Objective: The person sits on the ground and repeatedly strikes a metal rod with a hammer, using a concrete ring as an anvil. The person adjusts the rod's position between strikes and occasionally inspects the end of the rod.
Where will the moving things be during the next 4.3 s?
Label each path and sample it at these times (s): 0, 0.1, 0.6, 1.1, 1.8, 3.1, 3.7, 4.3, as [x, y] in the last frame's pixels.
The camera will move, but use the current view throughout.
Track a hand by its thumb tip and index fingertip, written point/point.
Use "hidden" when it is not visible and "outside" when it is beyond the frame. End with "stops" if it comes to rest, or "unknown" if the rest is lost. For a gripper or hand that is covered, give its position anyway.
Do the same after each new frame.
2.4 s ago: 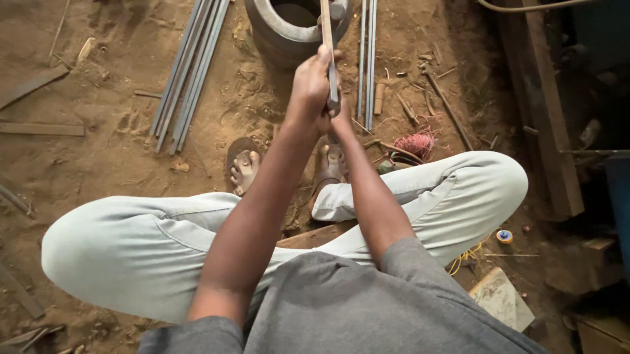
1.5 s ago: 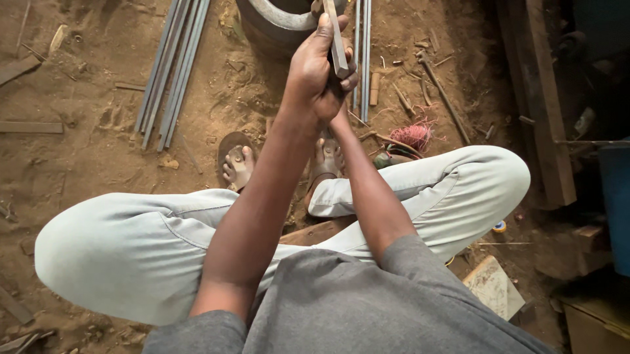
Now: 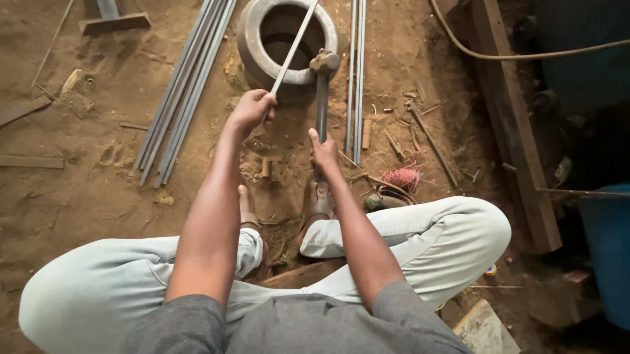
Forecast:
square metal rod: [298, 37] [296, 41] [297, 41] [298, 43] [302, 28] [292, 85] [292, 95] [301, 91]
hammer with dark handle: [322, 103] [322, 103] [380, 25] [378, 36] [342, 85] [358, 80] [356, 83] [325, 104]
left hand: [278, 90]/[280, 101] [271, 96]/[273, 103] [274, 89]/[266, 99] [279, 86]/[271, 95] [279, 85]/[273, 93] [280, 136]/[277, 145] [283, 148]/[279, 155] [296, 150]/[304, 159]
right hand: [309, 125]/[314, 138] [310, 123]/[314, 138] [355, 51]/[348, 60] [359, 68]/[351, 82] [330, 116]/[331, 116] [338, 110]/[338, 111] [339, 112]/[342, 117] [315, 122]/[320, 133]

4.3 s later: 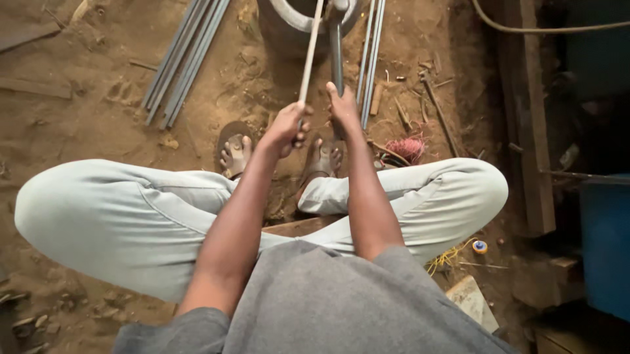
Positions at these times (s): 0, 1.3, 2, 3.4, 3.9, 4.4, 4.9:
square metal rod: [314, 39] [328, 46] [328, 51] [344, 54] stops
hammer with dark handle: [337, 57] [337, 56] [323, 22] [333, 56] stops
left hand: [303, 102]/[310, 114] [311, 76]/[336, 87] [315, 71]/[338, 78] [330, 61]/[368, 60] [324, 60]/[353, 54] stops
right hand: [324, 74]/[329, 88] [325, 89]/[319, 103] [330, 89]/[320, 103] [337, 93]/[328, 107] stops

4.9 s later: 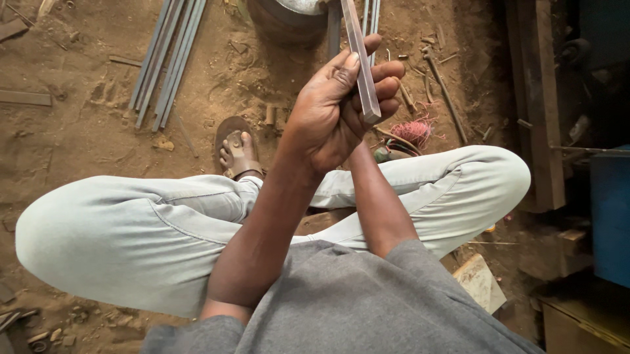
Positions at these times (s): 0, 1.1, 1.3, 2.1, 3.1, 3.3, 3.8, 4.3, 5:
square metal rod: [357, 44] [347, 46] [328, 44] [300, 36] [298, 32] [299, 29] [302, 30] [313, 54] [309, 47]
hammer with dark handle: [334, 35] [332, 34] [336, 38] [333, 47] outside outside [347, 36] [338, 46] [334, 43]
left hand: [340, 55]/[371, 40] [331, 64]/[351, 57] [319, 69]/[337, 59] [289, 99]/[281, 105] [286, 95]/[290, 116] [284, 96]/[288, 114] [303, 98]/[297, 108] [309, 79]/[319, 84] [305, 74]/[315, 86]
right hand: [336, 79]/[328, 93] [328, 71]/[322, 84] [323, 68]/[318, 81] [318, 64]/[320, 80] outside outside [329, 50]/[336, 58] [326, 58]/[326, 74] [320, 56]/[317, 73]

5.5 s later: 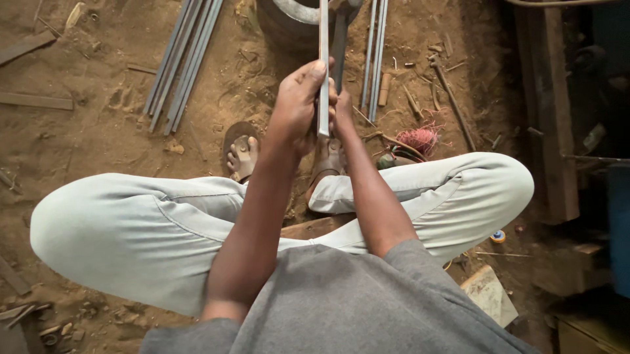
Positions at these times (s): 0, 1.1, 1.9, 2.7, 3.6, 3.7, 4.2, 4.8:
square metal rod: [324, 49] outside [275, 42] [282, 45] outside outside [314, 22] [332, 48]
hammer with dark handle: [339, 54] [336, 48] [339, 54] outside [344, 35] [343, 35] [340, 49] [340, 53]
left hand: [321, 62]/[335, 63] [212, 101]/[218, 99] [196, 256]/[187, 251] [192, 265]/[184, 265] [259, 66]/[257, 73] [268, 64]/[263, 68] [304, 83]/[306, 94] [327, 79]/[336, 79]
right hand: [328, 68]/[321, 81] [322, 57]/[320, 83] [329, 76]/[322, 86] outside/[346, 2] [325, 42]/[337, 56] [324, 46]/[333, 62] [320, 60]/[323, 77] [336, 66]/[320, 77]

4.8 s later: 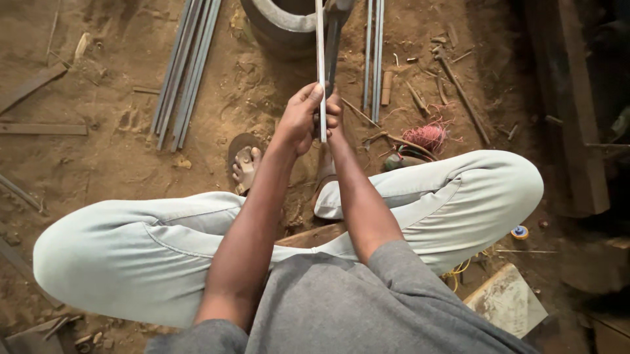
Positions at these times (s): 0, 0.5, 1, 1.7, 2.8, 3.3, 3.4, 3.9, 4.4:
square metal rod: [321, 54] [317, 59] [298, 47] [300, 34] [310, 44] [301, 38] [298, 50] [300, 44] [308, 64]
hammer with dark handle: [332, 57] [332, 57] [335, 56] outside [331, 52] [345, 35] [356, 20] [357, 6] [338, 43]
left hand: [319, 86]/[329, 84] [323, 85]/[328, 87] [295, 99]/[285, 100] [296, 96]/[288, 100] [306, 74]/[321, 76] [292, 119]/[287, 115] [291, 131]/[284, 124] [295, 133]/[286, 124] [305, 103]/[318, 98]
right hand: [329, 70]/[313, 83] [314, 73]/[320, 75] [318, 69]/[322, 81] [356, 5]/[351, 6] [318, 64]/[323, 72] [336, 51]/[326, 64] [345, 36]/[335, 47] [342, 14]/[344, 21] [325, 55]/[330, 72]

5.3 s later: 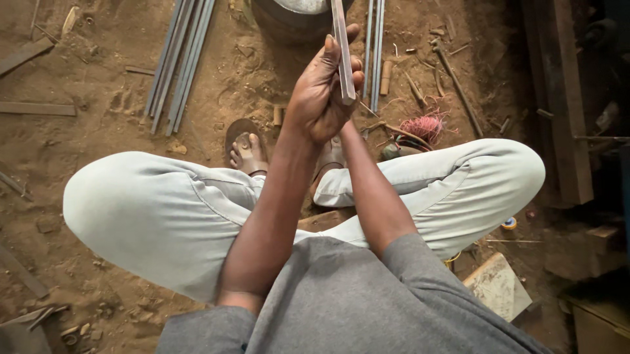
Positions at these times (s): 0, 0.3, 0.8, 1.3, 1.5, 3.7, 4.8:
square metal rod: [342, 37] [350, 44] [355, 48] [309, 55] [307, 37] [351, 55] [307, 54]
hammer with dark handle: hidden hidden hidden [338, 48] [339, 44] hidden [361, 10]
left hand: [321, 42]/[351, 28] [327, 33]/[357, 19] [331, 33]/[360, 21] [307, 99]/[311, 100] [298, 99]/[303, 110] [333, 39]/[360, 57] [303, 105]/[304, 121]
right hand: [346, 58]/[333, 42] [337, 62]/[323, 54] [334, 64]/[320, 66] [324, 60]/[322, 76] [327, 59]/[321, 78] [332, 45]/[333, 43] outside

